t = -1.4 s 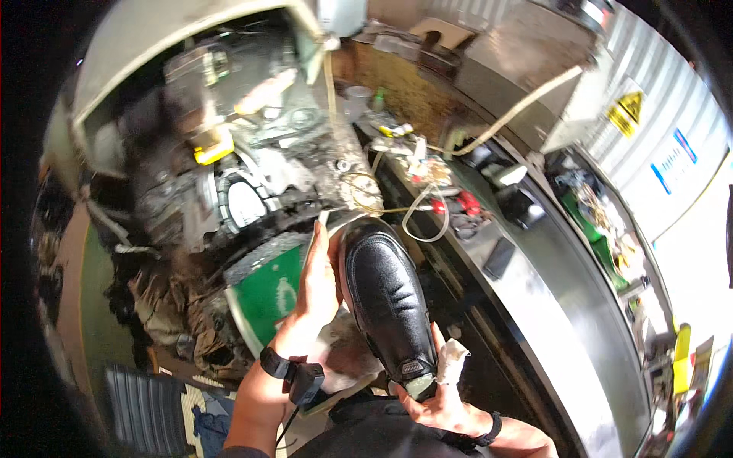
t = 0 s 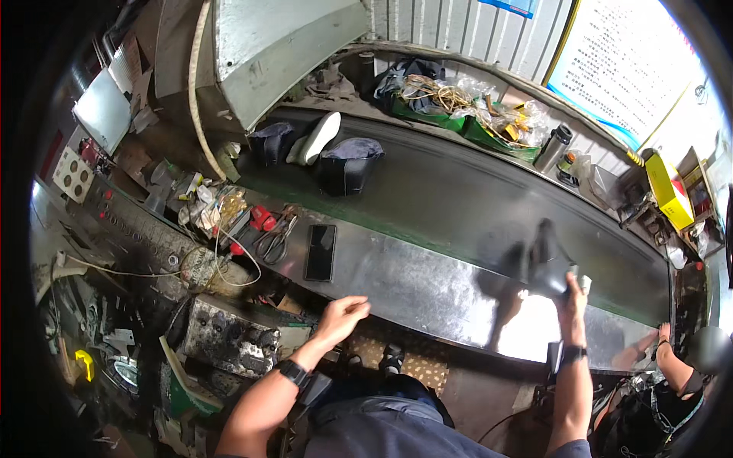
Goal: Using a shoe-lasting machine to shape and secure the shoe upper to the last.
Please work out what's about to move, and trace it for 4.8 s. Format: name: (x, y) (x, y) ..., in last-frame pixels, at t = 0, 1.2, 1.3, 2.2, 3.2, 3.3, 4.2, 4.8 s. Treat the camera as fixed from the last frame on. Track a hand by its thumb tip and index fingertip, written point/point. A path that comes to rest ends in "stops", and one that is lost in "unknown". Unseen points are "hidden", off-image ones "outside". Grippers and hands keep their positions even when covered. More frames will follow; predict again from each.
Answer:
black leather shoe on a last: (547, 261) (580, 237) (580, 237) (580, 237) hidden hidden hidden hidden
black leather shoe upper: (347, 167) (404, 227) (410, 231) (469, 269) (403, 302) (405, 306) (368, 314) (207, 393)
green shoe last: (315, 140) (315, 140) (315, 140) (398, 252) hidden hidden (383, 369) (221, 456)
left hand: (363, 307)/(362, 300) (370, 161)/(365, 146) (338, 168)/(324, 143) (398, 316)/(412, 314) (388, 245)/(383, 253) (388, 254)/(384, 262) (347, 251)/(340, 255) (120, 384)/(129, 376)
right hand: (563, 277)/(568, 272) (449, 290)/(466, 290) (458, 299)/(467, 298) (491, 327)/(497, 315) (399, 358)/(433, 320) (402, 367)/(431, 328) (398, 309)/(422, 282) (184, 385)/(183, 381)

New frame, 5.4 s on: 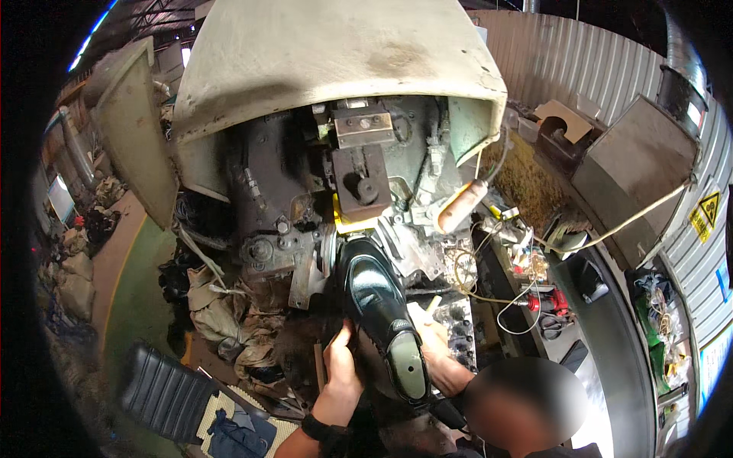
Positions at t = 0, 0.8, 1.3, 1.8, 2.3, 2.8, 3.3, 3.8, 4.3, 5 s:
left hand: (347, 321)/(366, 315) (347, 320)/(357, 319) (346, 313)/(362, 310) (346, 316)/(359, 315) (346, 316)/(358, 315) (348, 315)/(362, 312) (344, 311)/(355, 311) (289, 365)/(276, 353) (292, 394)/(307, 392) (322, 352)/(314, 336)
right hand: (409, 315)/(406, 313) (402, 304)/(397, 302) (404, 307)/(398, 302) (404, 314)/(400, 312) (403, 307)/(398, 305) (402, 303)/(397, 304) (399, 299)/(392, 295) (482, 313)/(476, 316) (508, 333)/(503, 335) (458, 332)/(459, 331)

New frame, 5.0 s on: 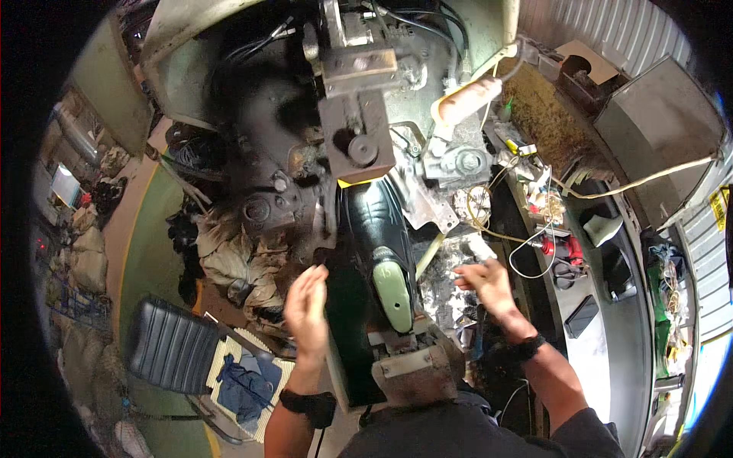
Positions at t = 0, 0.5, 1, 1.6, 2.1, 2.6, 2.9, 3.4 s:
left hand: (318, 286)/(311, 268) (406, 290)/(356, 251) (404, 289)/(354, 250) (406, 291)/(355, 251) (405, 275)/(363, 228) (407, 283)/(363, 233) (350, 273)/(351, 243) (344, 254)/(352, 234)
right hand: (468, 269)/(468, 269) (448, 277)/(458, 281) (448, 277)/(458, 283) (449, 278)/(459, 285) (454, 275)/(460, 283) (458, 272)/(465, 280) (422, 291)/(435, 264) (377, 306)/(411, 271)

